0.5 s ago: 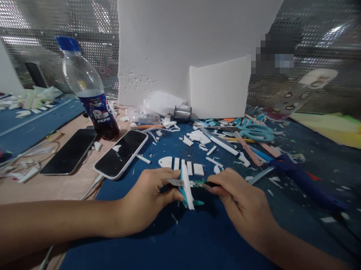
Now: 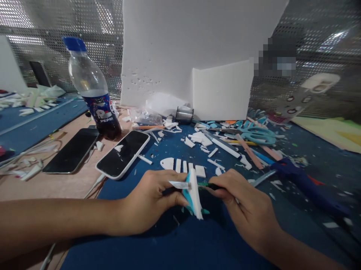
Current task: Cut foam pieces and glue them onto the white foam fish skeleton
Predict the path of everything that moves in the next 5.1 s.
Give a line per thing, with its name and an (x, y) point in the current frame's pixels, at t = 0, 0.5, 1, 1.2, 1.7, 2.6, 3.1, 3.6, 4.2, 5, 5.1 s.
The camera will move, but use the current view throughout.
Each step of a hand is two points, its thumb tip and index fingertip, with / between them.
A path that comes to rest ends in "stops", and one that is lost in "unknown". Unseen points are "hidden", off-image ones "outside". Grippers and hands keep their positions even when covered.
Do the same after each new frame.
turquoise and white foam piece: (191, 194) (189, 193) (191, 195) (192, 198) (195, 202) (193, 201) (192, 205) (194, 197) (199, 220) (193, 208) (193, 208)
green-handled craft knife: (204, 185) (207, 184) (205, 185) (204, 185) (204, 184) (207, 183) (208, 185) (234, 156) (230, 152) (205, 149) (205, 149)
thin white foam strip: hidden hidden hidden hidden hidden (197, 202) (202, 210) (196, 159) stops
left hand: (192, 196)/(194, 201) (191, 198)/(197, 192) (191, 201)/(196, 201) (191, 201)/(195, 202) (195, 206)/(195, 207) (188, 197)/(197, 198) (187, 200)/(199, 205) (191, 201)/(192, 195) (186, 208)/(201, 204) (175, 199)/(190, 195) (175, 199)/(190, 195)
right hand: (217, 184)/(209, 188) (222, 183)/(213, 187) (218, 183)/(209, 189) (219, 184)/(209, 189) (218, 184)/(209, 189) (221, 182)/(211, 187) (222, 183)/(211, 188) (239, 161)/(229, 169) (216, 158)/(222, 163) (195, 160)/(204, 162) (196, 160)/(204, 163)

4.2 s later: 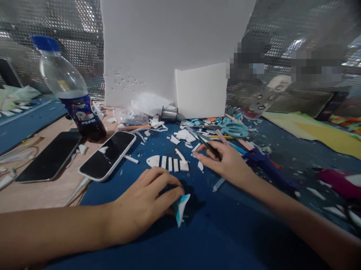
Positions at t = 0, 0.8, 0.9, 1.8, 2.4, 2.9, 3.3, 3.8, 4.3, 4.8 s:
turquoise and white foam piece: (180, 208) (177, 199) (177, 198) (176, 198) (177, 198) (177, 196) (176, 192) (171, 183) (171, 186) (171, 188)
green-handled craft knife: (208, 146) (187, 144) (188, 145) (189, 141) (188, 147) (212, 121) (223, 108) (190, 152) (184, 172) (183, 173)
thin white foam strip: (180, 154) (178, 154) (178, 154) (185, 154) (181, 148) (197, 134) hidden hidden hidden hidden
left hand: (170, 199)/(183, 193) (160, 193)/(174, 188) (160, 193)/(174, 188) (160, 194)/(173, 186) (160, 193)/(172, 188) (162, 194)/(174, 188) (167, 193)/(171, 185) (167, 188)/(158, 190) (163, 184)/(171, 179) (160, 187)/(170, 181)
right hand: (196, 152)/(202, 155) (179, 156)/(187, 157) (179, 156)/(187, 157) (182, 150)/(187, 154) (182, 152)/(186, 153) (200, 131)/(208, 124) (209, 116)/(220, 116) (193, 158)/(188, 170) (190, 175)/(197, 195) (188, 176)/(195, 193)

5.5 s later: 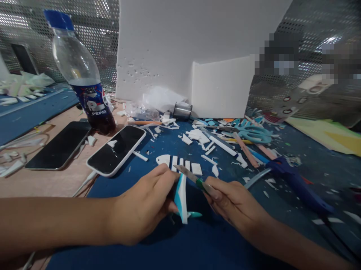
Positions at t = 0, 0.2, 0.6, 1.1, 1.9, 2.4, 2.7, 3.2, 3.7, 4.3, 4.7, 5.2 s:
turquoise and white foam piece: (182, 198) (183, 203) (182, 200) (183, 202) (184, 203) (185, 208) (186, 208) (184, 207) (187, 210) (183, 205) (185, 209) (187, 212)
green-handled craft knife: (199, 183) (198, 185) (198, 183) (199, 185) (197, 188) (196, 195) (197, 195) (197, 197) (196, 203) (200, 198) (198, 202) (197, 205)
left hand: (170, 194)/(183, 195) (172, 199)/(186, 197) (171, 195)/(183, 198) (173, 193)/(180, 201) (172, 196)/(179, 205) (172, 201)/(179, 212) (174, 201)/(183, 211) (174, 197)/(178, 209) (174, 206)/(175, 213) (174, 199)/(181, 206) (175, 201)/(179, 211) (176, 204)/(176, 215)
right hand: (206, 187)/(216, 209) (205, 190)/(216, 211) (206, 189)/(215, 209) (206, 193)/(215, 210) (205, 194)/(213, 211) (201, 199)/(212, 214) (203, 198)/(215, 217) (205, 199)/(216, 217) (201, 203)/(200, 221) (207, 198)/(218, 216) (204, 201)/(208, 219) (201, 205)/(201, 219)

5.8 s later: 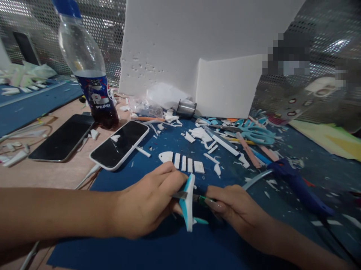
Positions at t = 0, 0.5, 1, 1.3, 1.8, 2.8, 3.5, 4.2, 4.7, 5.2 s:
turquoise and white foam piece: (188, 202) (189, 201) (190, 201) (189, 196) (185, 193) (185, 183) (185, 184) (185, 185) stops
green-handled craft knife: (202, 199) (200, 199) (200, 198) (200, 194) (228, 156) (210, 191) (210, 195) (207, 196) (208, 196) (205, 198)
left hand: (178, 194)/(186, 200) (177, 192)/(182, 204) (176, 190)/(177, 205) (177, 190)/(179, 202) (178, 186)/(178, 192) (185, 187)/(168, 189) (190, 191)/(174, 192) (181, 186)/(170, 193) (178, 187)/(171, 195) (176, 187)/(170, 195)
right hand: (206, 198)/(217, 215) (204, 198)/(214, 215) (205, 196)/(215, 216) (205, 193)/(217, 214) (228, 164)/(223, 187) (218, 191)/(206, 193) (218, 197)/(205, 198) (214, 196)/(203, 197) (214, 197)/(204, 199) (210, 196)/(202, 197)

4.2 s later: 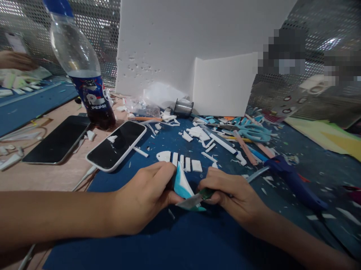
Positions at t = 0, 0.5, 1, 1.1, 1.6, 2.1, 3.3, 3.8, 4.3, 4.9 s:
turquoise and white foam piece: (182, 184) (182, 186) (183, 187) (183, 187) (183, 189) (185, 190) (188, 198) (189, 200) (186, 199) (188, 203)
green-handled craft knife: (204, 195) (205, 194) (202, 196) (202, 197) (203, 197) (202, 197) (200, 200) stops
left hand: (178, 185)/(167, 193) (175, 187)/(168, 194) (173, 186)/(167, 195) (173, 186)/(168, 195) (170, 188)/(168, 198) (171, 187)/(170, 196) (177, 192)/(172, 205) (176, 194)/(174, 205) (174, 193)/(174, 201) (178, 194)/(174, 208)
right hand: (211, 194)/(201, 196) (211, 196)/(202, 198) (207, 194)/(199, 196) (207, 194)/(200, 196) (207, 193)/(201, 198) (203, 190)/(199, 195) (201, 194)/(199, 202) (204, 197)/(199, 203) (205, 192)/(199, 196) (204, 194)/(198, 199)

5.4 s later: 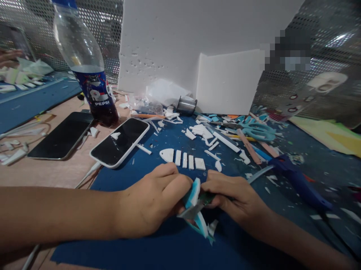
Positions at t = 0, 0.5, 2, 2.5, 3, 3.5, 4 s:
turquoise and white foam piece: (194, 204) (195, 204) (187, 185) (193, 197) (191, 197) (190, 196) (190, 202)
green-handled craft knife: (205, 200) (205, 199) (221, 196) (204, 184) (203, 180) (205, 184) (206, 189)
left hand: (182, 193)/(182, 207) (182, 193)/(181, 206) (174, 182)/(177, 193) (194, 201)/(190, 194) (196, 205)/(185, 195) (198, 207)/(186, 195) (202, 218)/(176, 202)
right hand: (208, 192)/(199, 197) (206, 193)/(198, 196) (226, 191)/(214, 197) (210, 185)/(215, 206) (210, 183)/(213, 203) (209, 182)/(219, 206) (208, 189)/(215, 209)

